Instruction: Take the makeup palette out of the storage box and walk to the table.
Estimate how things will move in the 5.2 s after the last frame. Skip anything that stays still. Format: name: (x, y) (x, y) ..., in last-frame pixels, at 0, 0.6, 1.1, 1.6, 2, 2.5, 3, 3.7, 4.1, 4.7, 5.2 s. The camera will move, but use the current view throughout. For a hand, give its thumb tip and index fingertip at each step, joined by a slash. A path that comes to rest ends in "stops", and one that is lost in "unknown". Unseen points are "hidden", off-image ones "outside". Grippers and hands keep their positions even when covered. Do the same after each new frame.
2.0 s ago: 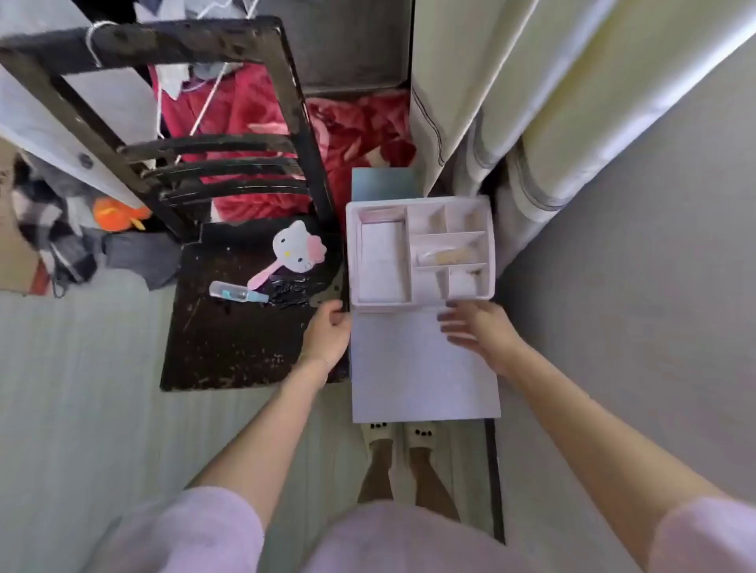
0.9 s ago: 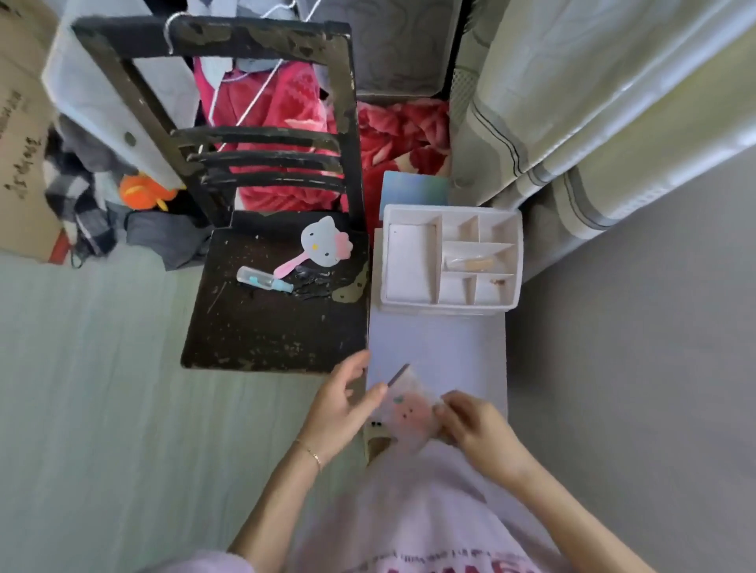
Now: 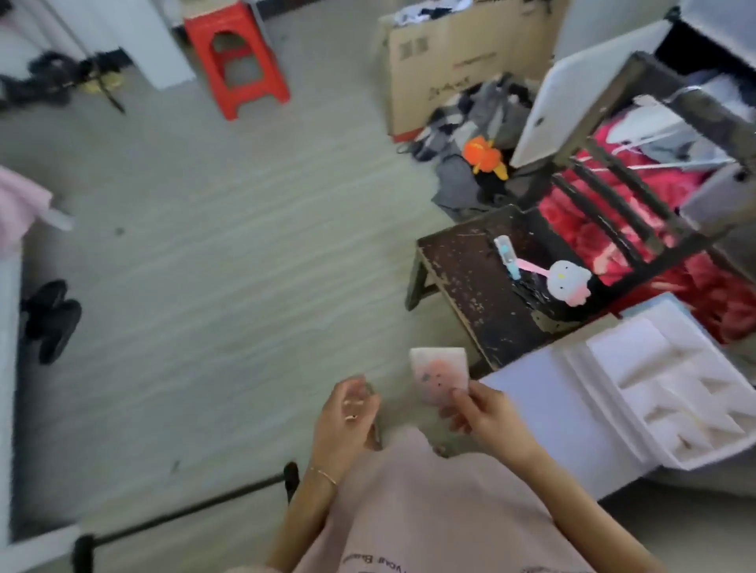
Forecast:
small peach-print notepad: (439, 375) (333, 294) (291, 204) (205, 133) (137, 96) (123, 58) (69, 12) outside outside outside outside
left hand: (373, 394)/(370, 381) (193, 375)/(201, 373) (176, 280)/(185, 279) (122, 223)/(130, 220) (53, 165)/(62, 165) (46, 113)/(53, 114) (5, 76)/(13, 77) outside/(6, 3) outside outside outside
right hand: (453, 390)/(445, 403) (357, 312)/(352, 327) (312, 218)/(310, 230) (227, 144)/(224, 152) (158, 109)/(157, 118) (143, 72)/(138, 78) (89, 24)/(85, 29) outside outside outside outside

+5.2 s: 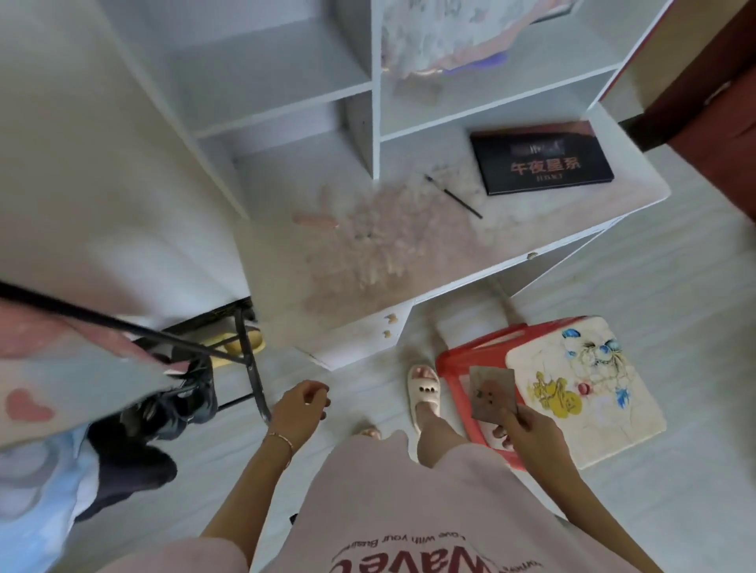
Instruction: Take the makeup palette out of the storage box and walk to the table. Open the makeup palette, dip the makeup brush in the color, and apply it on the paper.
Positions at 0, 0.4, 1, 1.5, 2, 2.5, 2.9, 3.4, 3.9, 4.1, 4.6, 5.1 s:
small peach-print notepad: (493, 393) (510, 295) (502, 263) (518, 216) (472, 169) (471, 165) (486, 194) (497, 190) (443, 209) (415, 225) (431, 217) (440, 215)
large black eyeshadow palette: (541, 158) (541, 158) (541, 158) (541, 158) (541, 158) (541, 158) (541, 158) (541, 158) (541, 158) (541, 158) (547, 160) (551, 171)
left hand: (321, 389)/(329, 388) (380, 313)/(389, 312) (344, 268)/(351, 268) (438, 222)/(419, 200) (439, 208)/(413, 210) (437, 209)/(409, 196) (495, 216)/(484, 193) (488, 211)/(488, 194) (428, 218)/(437, 215) (408, 219)/(402, 216) (427, 213)/(411, 207) (503, 191)/(510, 176)
right hand: (503, 414)/(494, 429) (526, 299)/(522, 316) (512, 268)/(503, 277) (530, 214)/(523, 227) (490, 163)/(489, 169) (489, 174)/(487, 172) (503, 199)/(496, 203) (530, 192)/(498, 202) (494, 217)/(488, 216) (493, 212)/(485, 211) (507, 188)/(504, 149) (525, 208)/(522, 181)

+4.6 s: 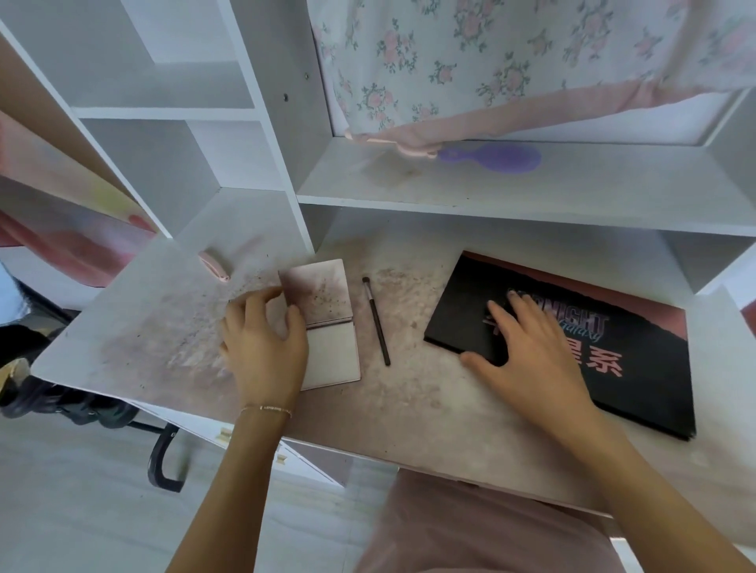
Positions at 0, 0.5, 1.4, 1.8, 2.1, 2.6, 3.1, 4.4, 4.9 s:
small peach-print notepad: (321, 324) (320, 325) (320, 325) (320, 325) (320, 325) (320, 325) (320, 325) (325, 325) (342, 337)
large black eyeshadow palette: (567, 337) (564, 356) (572, 405) (540, 395) (540, 398) (548, 416) (529, 367) (543, 336) (543, 336)
thin black makeup brush: (377, 321) (377, 321) (377, 321) (377, 321) (377, 321) (377, 321) (377, 321) (366, 299) (428, 305)
left hand: (289, 308)/(278, 290) (421, 336)/(433, 316) (446, 279)/(460, 280) (401, 245)/(399, 237) (412, 267)/(410, 257) (460, 343)/(454, 305) (469, 317)/(469, 275) (297, 311)/(292, 295) (311, 312)/(314, 317)
right hand: (459, 342)/(485, 284) (474, 390)/(494, 345) (527, 263)/(529, 263) (490, 319)/(480, 269) (492, 337)/(480, 287) (505, 364)/(503, 321) (499, 326)/(499, 286) (373, 297)/(373, 301) (420, 295)/(418, 294)

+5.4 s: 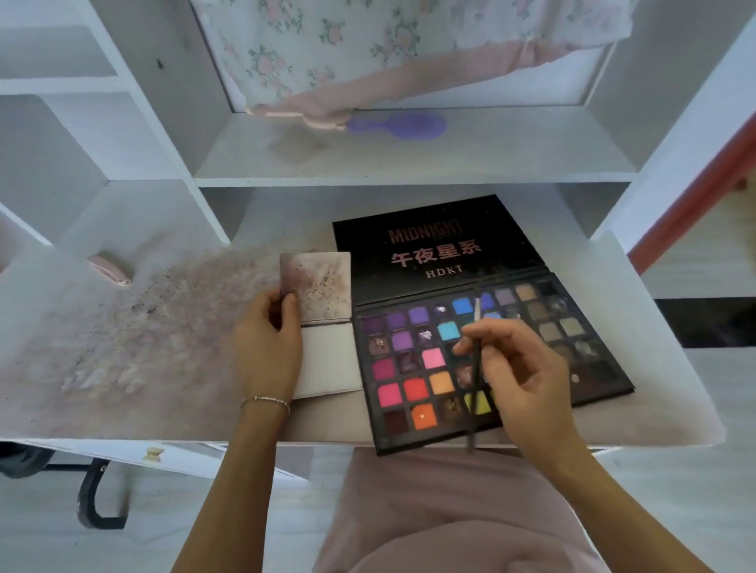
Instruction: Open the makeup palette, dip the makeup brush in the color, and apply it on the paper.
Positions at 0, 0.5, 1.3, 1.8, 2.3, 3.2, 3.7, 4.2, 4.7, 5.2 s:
small peach-print notepad: (323, 323) (332, 310) stops
thin black makeup brush: (475, 369) (520, 334) (439, 275) (432, 281) (429, 281) (357, 288) (348, 296) stops
left hand: (288, 293)/(293, 290) (302, 282)/(310, 283) (291, 285)/(299, 270) (292, 285)/(298, 274) (291, 285)/(297, 274) (291, 285)/(299, 282) stops
right hand: (481, 344)/(459, 331) (481, 307)/(466, 305) (410, 279)/(406, 283) (403, 282)/(406, 293) (403, 282)/(404, 293) (328, 293)/(325, 297) (321, 300)/(321, 306) stops

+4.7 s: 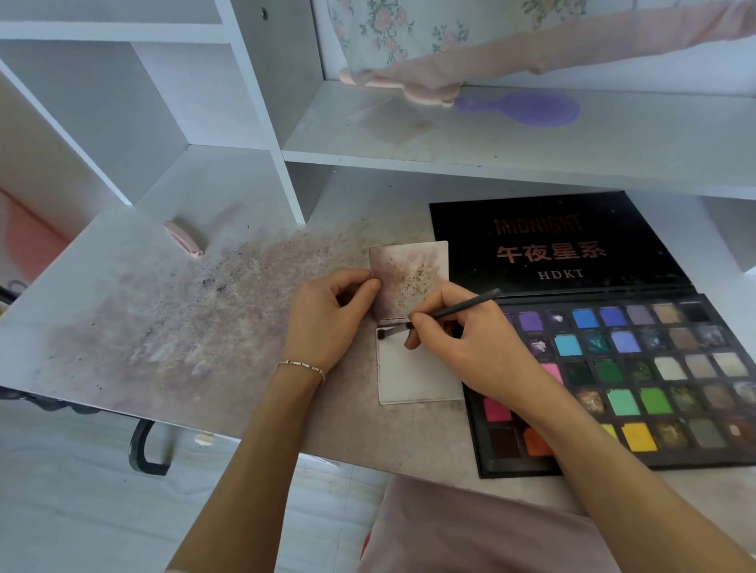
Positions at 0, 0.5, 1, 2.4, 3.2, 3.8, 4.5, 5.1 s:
thin black makeup brush: (439, 313) (439, 310) (463, 297) (587, 316) (576, 303) (454, 311) stops
right hand: (407, 315)/(407, 323) (407, 312)/(407, 319) (429, 296)/(425, 302) (542, 314)/(541, 315) (526, 299)/(523, 295) (425, 314)/(421, 317) stops

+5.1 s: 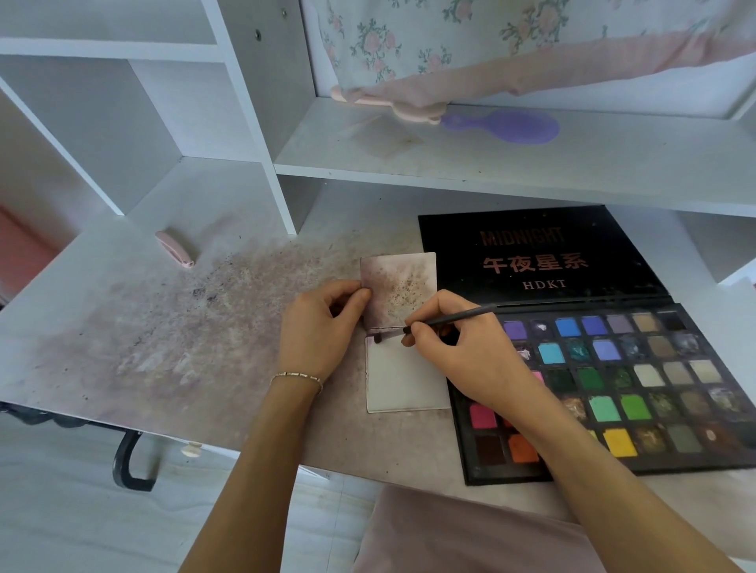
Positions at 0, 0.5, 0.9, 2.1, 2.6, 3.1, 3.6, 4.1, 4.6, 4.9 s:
thin black makeup brush: (435, 321) (435, 324) (434, 322) (599, 317) (589, 320) (554, 305) (447, 315) (441, 318) stops
right hand: (408, 325)/(406, 327) (408, 327)/(407, 330) (408, 325)/(406, 329) (556, 316)/(552, 316) (545, 321)/(543, 325) (506, 309)/(501, 306) (419, 321)/(418, 322) (414, 324)/(413, 324) stops

